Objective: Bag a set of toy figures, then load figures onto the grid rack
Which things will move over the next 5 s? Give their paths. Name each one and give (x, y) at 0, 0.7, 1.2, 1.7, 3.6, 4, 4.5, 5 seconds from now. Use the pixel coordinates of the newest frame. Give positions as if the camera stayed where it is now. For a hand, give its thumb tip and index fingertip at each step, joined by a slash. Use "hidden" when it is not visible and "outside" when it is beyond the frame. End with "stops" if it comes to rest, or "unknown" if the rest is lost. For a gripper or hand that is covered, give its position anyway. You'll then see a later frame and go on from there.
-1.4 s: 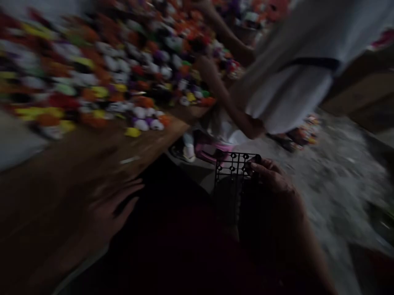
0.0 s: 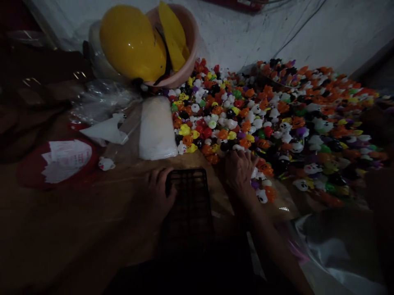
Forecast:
orange pumpkin figure with purple collar: hidden hidden hidden (233, 110) (168, 157) (158, 152) (173, 155) (174, 158)
black toy figure: hidden (281, 158) (262, 154) (256, 177) (215, 183) (216, 184) (216, 184) (218, 178)
left hand: (171, 183)/(174, 170) (230, 151)/(232, 150) (249, 140)/(245, 135) (234, 120)/(233, 119) (170, 171)/(168, 168) (168, 168)/(167, 167) (171, 173)/(171, 168) (174, 173)/(174, 167)
right hand: (228, 157)/(228, 159) (281, 166)/(277, 164) (259, 154)/(253, 149) (250, 181)/(247, 177) (200, 189)/(200, 190) (200, 188)/(201, 189) (199, 188)/(200, 189) (203, 185)/(205, 184)

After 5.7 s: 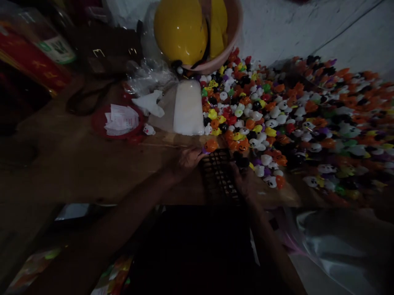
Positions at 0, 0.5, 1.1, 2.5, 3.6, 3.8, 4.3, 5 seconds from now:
orange pumpkin figure with purple collar: (211, 146) (204, 145) (201, 149) hidden (207, 149) (211, 150) (204, 145) (202, 142)
black toy figure: (241, 161) (242, 155) (244, 152) (234, 170) stops
white ghost figure: hidden hidden hidden hidden (225, 95) (216, 100) (252, 86) (248, 213)
right hand: (231, 161)/(230, 165) (237, 157)/(236, 155) (252, 147)/(247, 147) (247, 139)/(243, 134) (224, 100)/(225, 100) (214, 106)/(219, 106) (236, 95)/(243, 104) (234, 199)/(228, 193)

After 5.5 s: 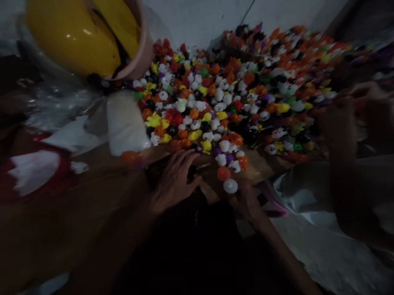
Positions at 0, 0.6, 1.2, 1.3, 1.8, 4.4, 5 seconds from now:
black toy figure: (192, 172) hidden hidden hidden hidden (200, 153) (186, 148)
white ghost figure: (230, 186) (258, 146) (197, 169) (193, 171) (224, 147) hidden hidden
orange pumpkin figure: (223, 174) (249, 137) (191, 163) (188, 164) (223, 137) hidden hidden
left hand: (196, 175)/(197, 157) (199, 160)/(202, 147) (169, 155)/(174, 137) (167, 154)/(172, 136) (189, 154)/(191, 142) (192, 151)/(191, 131) (180, 150)/(182, 141)
right hand: (218, 189)/(212, 186) (243, 146)/(248, 153) (200, 160)/(193, 153) (198, 164)/(190, 154) (219, 148)/(217, 138) unknown

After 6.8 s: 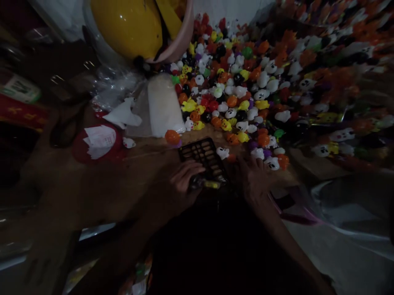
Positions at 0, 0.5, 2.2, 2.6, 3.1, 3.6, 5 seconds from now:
black plastic grid rack: (204, 164) (209, 169) (205, 171) (211, 178) (214, 180) (215, 174) (210, 188)
black toy figure: (197, 182) (200, 199) (189, 173) hidden hidden hidden hidden
white ghost figure: (223, 152) (221, 146) (194, 137) (201, 144) stops
orange pumpkin figure: (231, 157) (228, 155) hidden hidden (223, 160) (245, 135) (217, 148)
left hand: (204, 180)/(206, 169) (197, 197)/(203, 183) (185, 179)/(191, 171) (197, 184)/(200, 168) (206, 174)/(210, 168) (209, 178)/(209, 170) (213, 184)/(211, 173)
right hand: (238, 163)/(237, 158) (227, 159)/(232, 160) (191, 151)/(192, 146) (212, 183)/(208, 178) (233, 172)/(227, 166) (225, 150)/(226, 148) (209, 153)/(208, 157)

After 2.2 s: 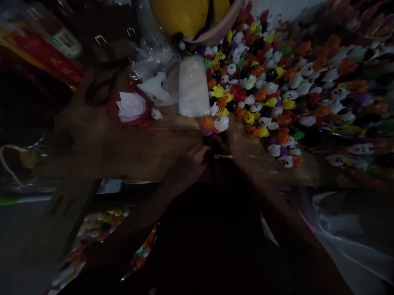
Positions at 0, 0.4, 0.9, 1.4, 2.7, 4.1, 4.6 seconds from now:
black plastic grid rack: (223, 157) (228, 164) (229, 167) (230, 163) (223, 174) (231, 158) (230, 160)
white ghost figure: (221, 124) (231, 129) stops
orange pumpkin figure: hidden hidden (244, 149) (271, 131) (240, 138) (237, 122) (237, 122)
left hand: (203, 160)/(211, 154) (215, 166)/(221, 152) (223, 160)/(228, 156) (225, 164)/(227, 157) (228, 171)/(227, 161) (257, 176)/(259, 166) (303, 188)/(315, 173)
right hand: (213, 137)/(214, 132) (229, 168)/(225, 163) (250, 163)/(245, 156) (248, 141)/(247, 141) (231, 142)/(228, 145) (347, 147)/(337, 141) outside/(376, 113)

